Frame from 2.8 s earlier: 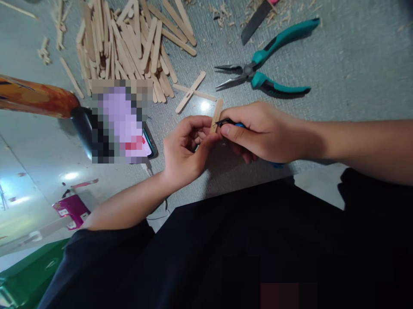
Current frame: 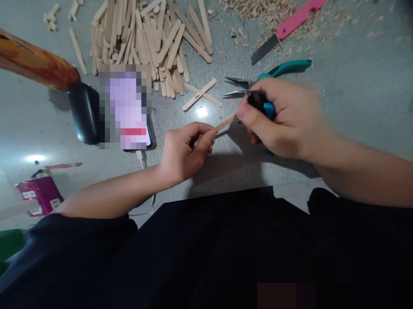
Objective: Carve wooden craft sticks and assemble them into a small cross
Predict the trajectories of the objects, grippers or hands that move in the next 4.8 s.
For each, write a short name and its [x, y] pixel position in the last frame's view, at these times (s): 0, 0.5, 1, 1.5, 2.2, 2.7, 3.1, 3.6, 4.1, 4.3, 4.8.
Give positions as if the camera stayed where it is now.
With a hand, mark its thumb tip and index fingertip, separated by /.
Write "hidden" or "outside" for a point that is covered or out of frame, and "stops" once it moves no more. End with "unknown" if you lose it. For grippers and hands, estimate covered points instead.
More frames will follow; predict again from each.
wooden craft stick: [224, 124] [223, 129] [224, 135] [223, 136] [223, 136] stops
blue and black utility knife: [263, 105] [261, 131] [267, 135] [267, 136] [267, 135] [267, 135] [267, 138] [265, 140] [265, 139] stops
left hand: [216, 133]/[215, 140] [211, 137]/[207, 151] [214, 140]/[209, 150] [215, 140]/[212, 150] [216, 140]/[213, 149] [215, 140]/[212, 149] [216, 142]/[212, 150] [216, 145]/[213, 152] [218, 141]/[215, 148] [219, 140]/[217, 145] [216, 138]/[215, 142]
right hand: [239, 108]/[249, 118] [238, 133]/[238, 128] [234, 139]/[233, 134] [233, 141]/[232, 135] [233, 141]/[231, 136] [233, 141]/[231, 136] [234, 143]/[232, 139] [233, 144]/[232, 140] [230, 142]/[230, 138] [232, 142]/[233, 141] [236, 142]/[238, 143]

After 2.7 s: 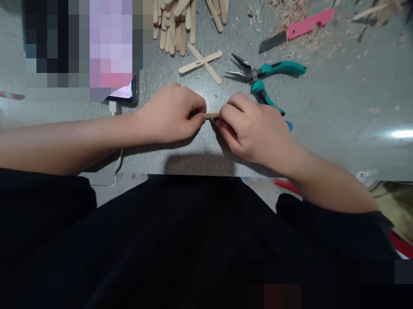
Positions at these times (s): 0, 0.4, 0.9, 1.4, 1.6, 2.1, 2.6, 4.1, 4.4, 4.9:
blue and black utility knife: [252, 124] [251, 127] [250, 129] [250, 128] [246, 128] [247, 127] [245, 127] [245, 128] stops
right hand: [221, 121]/[220, 120] [221, 123]/[219, 123] [220, 124]/[220, 124] [217, 122]/[218, 121] [220, 122]/[221, 124] [223, 123]/[225, 127] [222, 121]/[218, 127] [222, 124]/[222, 129] [222, 125]/[222, 125] [218, 125]/[218, 126]

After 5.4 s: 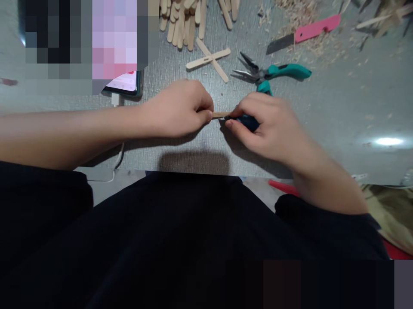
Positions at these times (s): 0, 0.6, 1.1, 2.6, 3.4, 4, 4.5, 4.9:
wooden craft stick: [219, 114] [219, 116] [220, 116] [220, 113] [220, 113] [223, 104] [230, 108] [231, 100]
blue and black utility knife: [256, 124] [250, 128] [251, 128] [251, 128] [251, 128] [254, 119] [251, 118] [286, 104]
left hand: [212, 114]/[207, 126] [209, 116]/[206, 126] [210, 116]/[206, 127] [211, 115]/[204, 125] [212, 116]/[204, 125] [219, 113]/[209, 126] [234, 130]/[212, 128] [232, 129]/[212, 124]
right hand: [230, 124]/[229, 126] [227, 125]/[224, 126] [227, 126]/[225, 126] [227, 124]/[221, 123] [226, 123]/[222, 122] [229, 117]/[227, 110] [227, 120]/[225, 112] [237, 127]/[239, 117]

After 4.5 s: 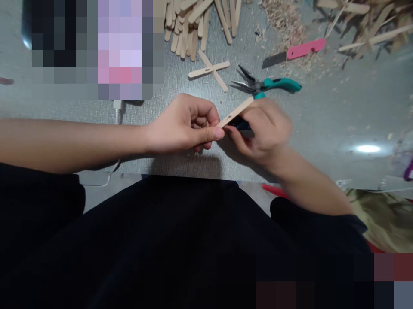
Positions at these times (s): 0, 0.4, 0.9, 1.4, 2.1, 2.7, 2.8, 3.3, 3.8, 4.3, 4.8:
wooden craft stick: [230, 117] [232, 109] [226, 123] [218, 137] [217, 138] [216, 139] [215, 140] [213, 139] [217, 138] stops
blue and black utility knife: [248, 125] [281, 114] [267, 136] [262, 152] [258, 159] [263, 164] [263, 163] [261, 165] [265, 159] [259, 160] [257, 164]
left hand: [234, 137]/[213, 134] [233, 136]/[213, 131] [218, 128]/[207, 136] [206, 142]/[197, 142] [207, 159]/[206, 149] [207, 159]/[207, 149] [206, 160]/[207, 149] [206, 159]/[202, 153] [200, 156]/[208, 145] [201, 155]/[204, 149] [199, 154]/[213, 144]
right hand: [226, 127]/[224, 119] [236, 134]/[237, 125] [244, 122]/[243, 135] [238, 125]/[240, 137] [228, 138]/[235, 150] [230, 142]/[232, 150] [231, 145]/[233, 152] [228, 152]/[227, 156] [228, 136]/[235, 150] [227, 139]/[234, 152] [225, 138]/[230, 153]

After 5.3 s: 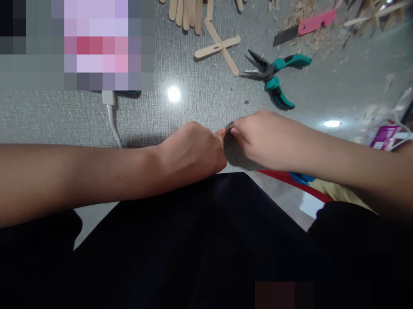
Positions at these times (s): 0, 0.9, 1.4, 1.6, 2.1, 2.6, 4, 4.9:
wooden craft stick: [225, 130] [233, 106] [230, 95] [228, 99] [227, 100] [235, 95] [241, 91] [228, 102]
blue and black utility knife: [271, 154] [270, 134] [263, 139] [261, 142] [256, 146] [259, 145] [260, 141] [258, 148]
left hand: [209, 152]/[220, 142] [222, 115]/[213, 129] [229, 108]/[216, 121] [225, 111]/[213, 122] [229, 113]/[211, 124] [243, 109]/[222, 119] [254, 105]/[223, 116] [223, 117]/[212, 126]
right hand: [235, 136]/[243, 149] [241, 115]/[235, 116] [239, 103]/[231, 116] [233, 106]/[232, 117] [229, 107]/[231, 119] [231, 105]/[241, 117] [230, 101]/[244, 116] [226, 111]/[243, 127]

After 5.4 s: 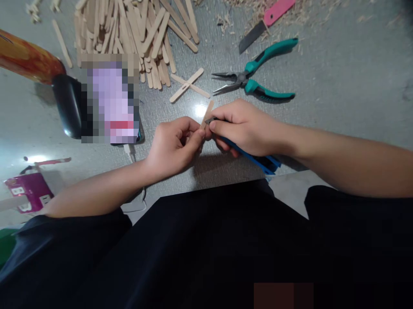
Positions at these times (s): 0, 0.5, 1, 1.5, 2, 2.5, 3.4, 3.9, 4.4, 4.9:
right hand: [201, 131]/[216, 139] [203, 133]/[217, 140] [210, 129]/[219, 140] [208, 124]/[214, 135] [203, 130]/[216, 140] [199, 130]/[212, 140] [199, 124]/[211, 135] [198, 129]/[213, 140] stops

